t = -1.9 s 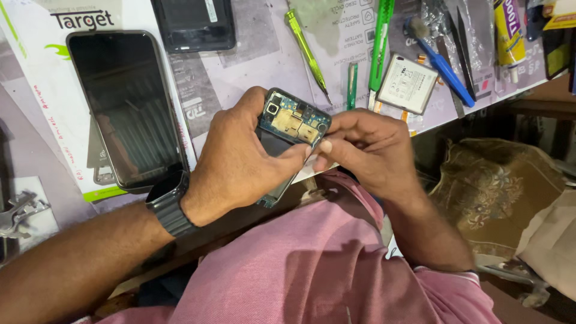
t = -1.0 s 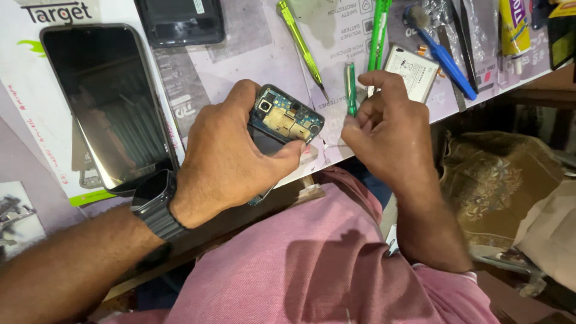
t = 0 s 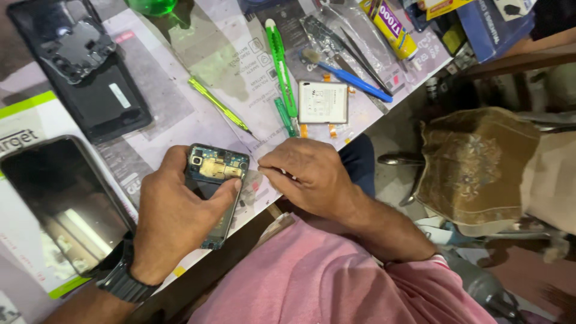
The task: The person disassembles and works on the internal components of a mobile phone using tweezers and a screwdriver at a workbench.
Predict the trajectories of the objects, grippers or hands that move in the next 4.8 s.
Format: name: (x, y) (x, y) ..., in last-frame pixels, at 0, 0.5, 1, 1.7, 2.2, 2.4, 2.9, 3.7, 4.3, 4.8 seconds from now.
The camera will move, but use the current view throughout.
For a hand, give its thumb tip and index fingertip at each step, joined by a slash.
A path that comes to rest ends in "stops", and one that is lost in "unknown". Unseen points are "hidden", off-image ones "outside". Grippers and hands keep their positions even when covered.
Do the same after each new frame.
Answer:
opened smartphone with exposed circuit board: (212, 195) (211, 196) (210, 180) (227, 196) (219, 207) (219, 207) (218, 211) (227, 214) (220, 216) (218, 215)
dark metal tweezers: (364, 61) (364, 61) (348, 112) (322, 199) (308, 198) (307, 198) (310, 206) (266, 214) (269, 215) (264, 218)
left hand: (235, 182)/(204, 168) (235, 183)/(205, 164) (232, 171)/(204, 147) (237, 190)/(206, 174) (230, 195)/(201, 178) (231, 194)/(201, 176) (219, 184)/(197, 176) (220, 201)/(190, 187) (203, 210)/(178, 178) (206, 206)/(187, 178)
right hand: (266, 172)/(264, 163) (376, 64)/(383, 55) (420, 90)/(422, 62) (307, 197)/(325, 184) (292, 194)/(309, 184) (291, 193)/(309, 183) (291, 201)/(308, 191) (248, 203)/(255, 201) (247, 203)/(260, 204) (244, 208)/(254, 205)

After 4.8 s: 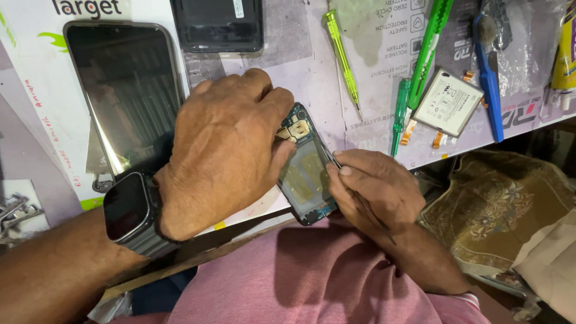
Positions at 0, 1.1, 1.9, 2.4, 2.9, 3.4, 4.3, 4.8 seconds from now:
opened smartphone with exposed circuit board: (300, 164) (297, 166) (295, 166) (295, 166) (294, 167) (294, 174) (297, 180) (296, 178)
left hand: (288, 149)/(281, 107) (284, 150)/(276, 111) (285, 151)/(275, 114) (286, 153)/(276, 116) (286, 145)/(279, 111) (290, 125)/(275, 116) (312, 118)/(290, 108) (308, 121)/(283, 113)

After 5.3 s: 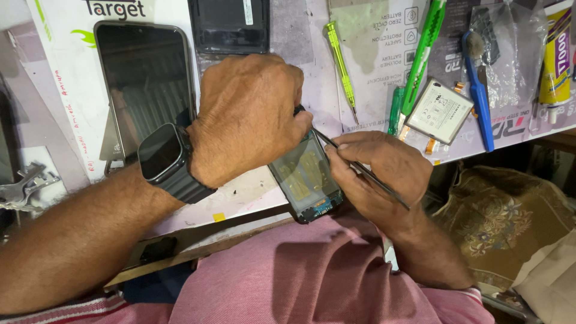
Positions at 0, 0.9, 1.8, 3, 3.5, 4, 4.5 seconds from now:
left hand: (309, 111)/(290, 104) (300, 114)/(281, 106) (304, 111)/(285, 100) (298, 115)/(281, 105) (305, 110)/(286, 100) stops

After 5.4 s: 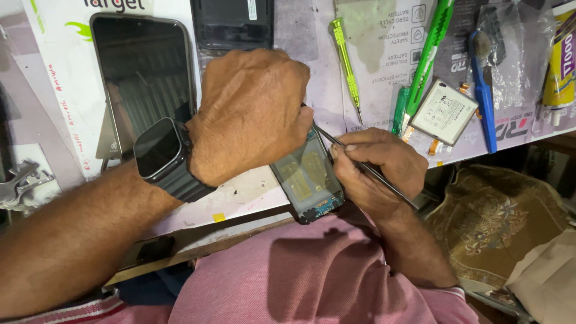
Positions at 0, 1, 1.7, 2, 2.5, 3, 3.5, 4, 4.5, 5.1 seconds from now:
opened smartphone with exposed circuit board: (301, 164) (298, 166) (299, 164) (298, 165) (299, 165) (299, 164) (299, 165) (299, 164) (308, 166) (316, 153)
dark metal tweezers: (365, 167) (368, 167) (368, 166) (368, 167) (367, 167) (367, 166) (368, 166) (365, 170) (429, 109) (392, 66)
left hand: (304, 110)/(288, 100) (305, 107)/(289, 96) (297, 110)/(283, 102) (299, 109)/(284, 101) (307, 105)/(291, 97) (306, 105)/(290, 96) (309, 107)/(291, 95) (306, 105)/(290, 96) (316, 108)/(305, 83) (289, 165)/(288, 118)
right hand: (334, 146)/(356, 152) (336, 144)/(359, 154) (335, 145)/(358, 152) (335, 144)/(358, 152) (335, 144)/(357, 154) (336, 146)/(357, 155) (335, 144)/(358, 152) (335, 151)/(355, 156) (401, 109)/(459, 49) (321, 154)/(341, 129)

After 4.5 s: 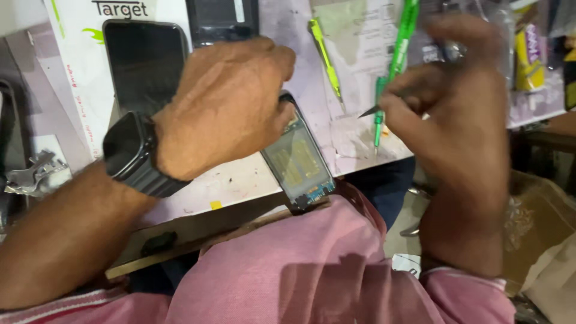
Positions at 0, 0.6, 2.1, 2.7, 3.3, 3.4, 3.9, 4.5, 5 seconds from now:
opened smartphone with exposed circuit board: (291, 153) (301, 144) (299, 164) (299, 163) (294, 166) (294, 166) (292, 166) (288, 168) (293, 168)
dark metal tweezers: (405, 95) (369, 59) stops
left hand: (295, 97)/(283, 74) (276, 158)/(271, 110) (297, 135)/(290, 136) (299, 136)/(293, 133) (292, 136)/(290, 137) (292, 136)/(290, 137) (290, 135)/(288, 137) (285, 137)/(283, 139) (291, 135)/(293, 133)
right hand: (377, 96)/(424, 34) (307, 146)/(324, 120) (310, 163)/(314, 144) (313, 152)/(319, 146) (307, 156)/(315, 151) (307, 157)/(315, 152) (303, 157)/(313, 154) (301, 160)/(312, 158) (304, 154)/(313, 150)

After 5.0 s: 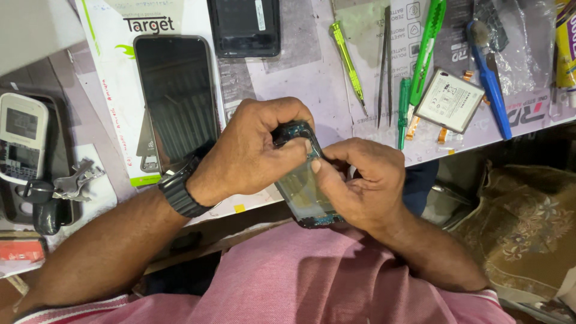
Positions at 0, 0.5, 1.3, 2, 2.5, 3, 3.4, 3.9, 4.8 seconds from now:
opened smartphone with exposed circuit board: (304, 176) (306, 172) (303, 173) (319, 175) (329, 160) (322, 162) (339, 141) (315, 184) (316, 187)
dark metal tweezers: (386, 66) (386, 66) (386, 66) (397, 40) (405, 22) (431, 85) (449, 149) (393, 205) (383, 209)
left hand: (302, 144)/(304, 142) (303, 145)/(306, 144) (301, 144)/(303, 147) (311, 140)/(311, 137) (322, 122)/(323, 125) (314, 120)/(314, 125) (335, 98)/(335, 95) (305, 151)/(306, 152) (308, 155)/(307, 156)
right hand: (316, 162)/(325, 159) (319, 160)/(326, 160) (317, 162)/(324, 163) (400, 108)/(409, 89) (405, 49)/outside (434, 95)/(423, 89) (426, 153)/(455, 137) (377, 207)/(405, 197) (358, 202)/(386, 199)

